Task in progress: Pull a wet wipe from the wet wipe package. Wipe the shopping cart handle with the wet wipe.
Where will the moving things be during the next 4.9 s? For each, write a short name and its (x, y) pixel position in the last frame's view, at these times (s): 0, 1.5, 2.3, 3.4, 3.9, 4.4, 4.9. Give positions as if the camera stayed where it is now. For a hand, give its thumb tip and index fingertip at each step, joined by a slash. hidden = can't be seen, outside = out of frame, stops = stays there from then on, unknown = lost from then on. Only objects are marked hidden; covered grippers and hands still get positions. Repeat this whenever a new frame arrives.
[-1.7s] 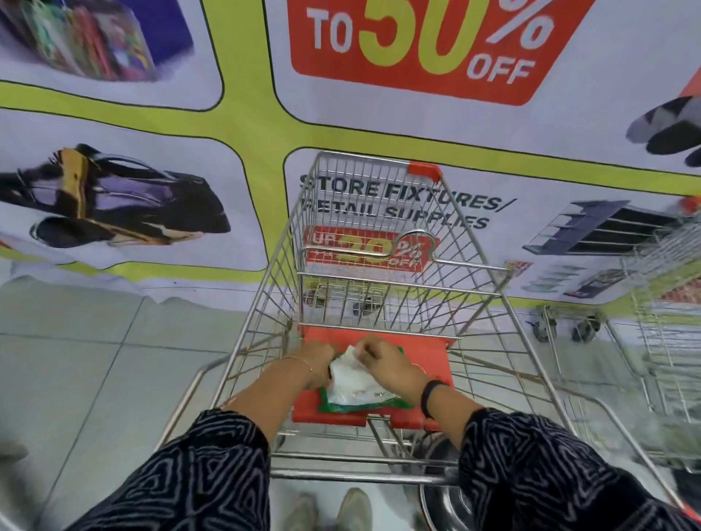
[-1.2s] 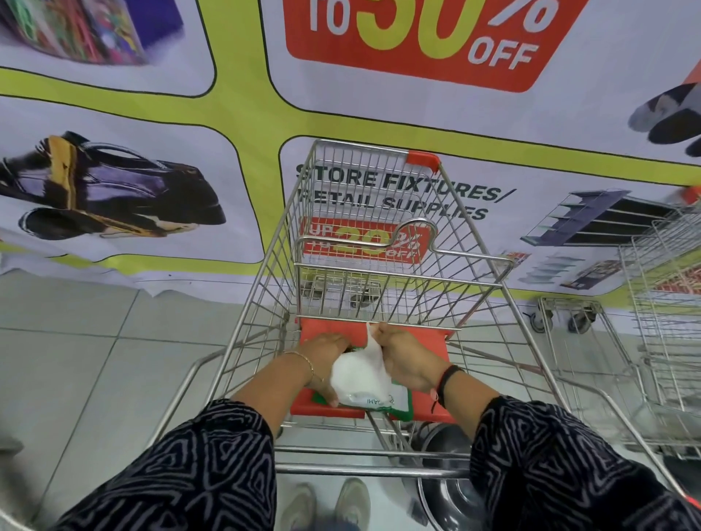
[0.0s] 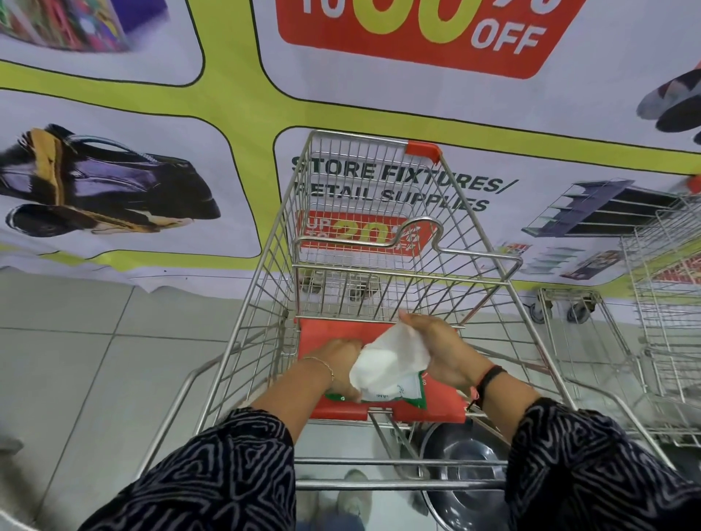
white wet wipe: (391, 357) (357, 371) (388, 330) (315, 525) outside outside outside
green and white wet wipe package: (383, 390) (361, 391) (353, 373) hidden (356, 380) stops
left hand: (357, 402)/(357, 359) (332, 362)/(328, 359) (343, 336)/(331, 337) (253, 420)/(295, 369) outside/(208, 499) outside outside
right hand: (394, 313)/(382, 316) (367, 345)/(369, 354) (395, 327)/(420, 343) outside outside outside outside

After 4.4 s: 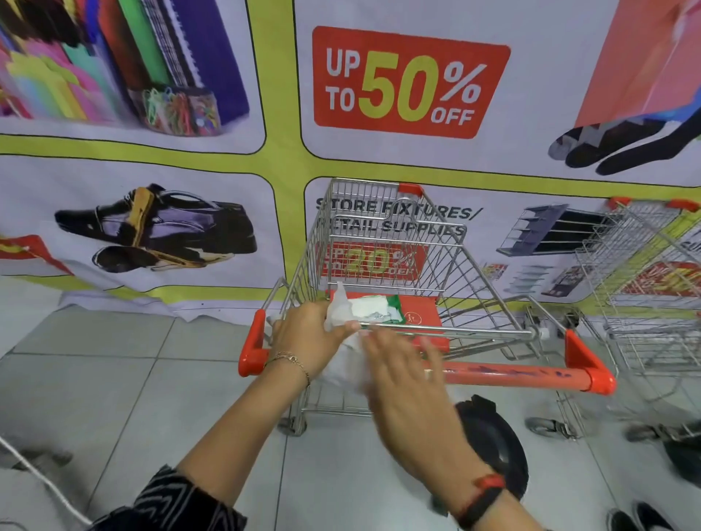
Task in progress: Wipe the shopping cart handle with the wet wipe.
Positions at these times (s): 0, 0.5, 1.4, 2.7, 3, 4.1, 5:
white wet wipe: (346, 350) (376, 378) (424, 375) (344, 381) (327, 375) (502, 389) (451, 380)
left hand: (358, 311)/(340, 310) (280, 311)/(305, 330) (271, 312)/(300, 321) (277, 306)/(296, 311) (273, 310)/(296, 303) (311, 328)/(307, 296) (315, 319)/(301, 291)
right hand: (382, 400)/(374, 345) (362, 366)/(365, 342) (436, 387)/(427, 347) (351, 380)/(338, 344) (328, 374)/(326, 355) (502, 384)/(500, 357) (470, 374)/(471, 372)

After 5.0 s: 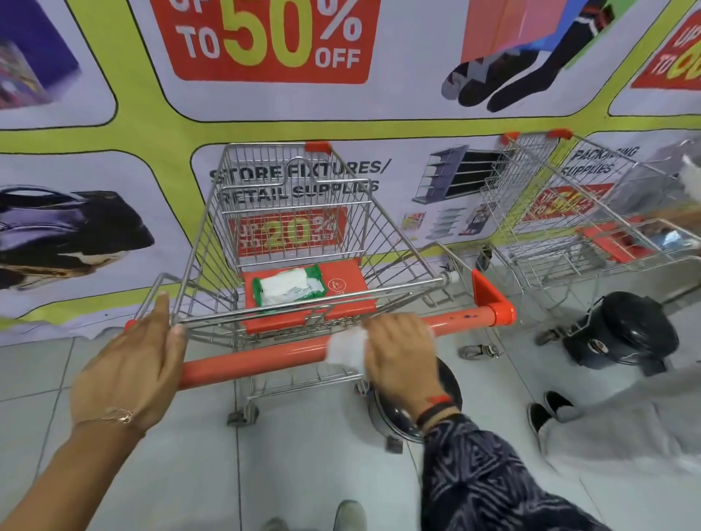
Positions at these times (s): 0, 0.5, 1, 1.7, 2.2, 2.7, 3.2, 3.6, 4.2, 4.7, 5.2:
white wet wipe: (356, 348) (368, 347) (445, 322) (367, 341) (344, 356) (366, 343) (237, 382) (200, 383) (328, 355) (256, 381) (364, 351)
left hand: (178, 321)/(162, 290) (173, 324)/(159, 291) (180, 332)/(163, 294) (182, 332)/(161, 289) (177, 335)/(161, 286) (140, 323)/(170, 282) (109, 324)/(149, 280) (109, 325)/(140, 276) (112, 320)/(153, 271) (117, 319)/(152, 275) (145, 323)/(168, 290)
right hand: (372, 339)/(376, 335) (384, 335)/(389, 333) (435, 316)/(445, 315) (375, 331)/(379, 328) (351, 346)/(352, 327) (370, 341)/(372, 316) (164, 394)/(173, 368) (200, 384)/(206, 358) (326, 354)/(334, 328) (175, 388)/(162, 362) (376, 343)/(361, 317)

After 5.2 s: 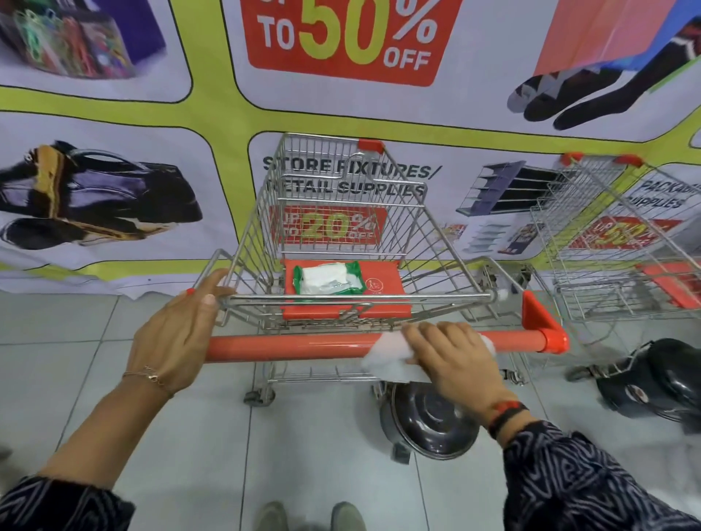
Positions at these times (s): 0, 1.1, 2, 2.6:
white wet wipe: (403, 356) (517, 327) (534, 365) (486, 399)
left hand: (208, 293)/(227, 265) (262, 288)/(243, 250) (589, 319)/(573, 262) (581, 326)/(563, 276)
right hand: (417, 349)/(405, 321) (552, 357)/(536, 314) (548, 371)/(550, 388) (490, 385)/(491, 390)

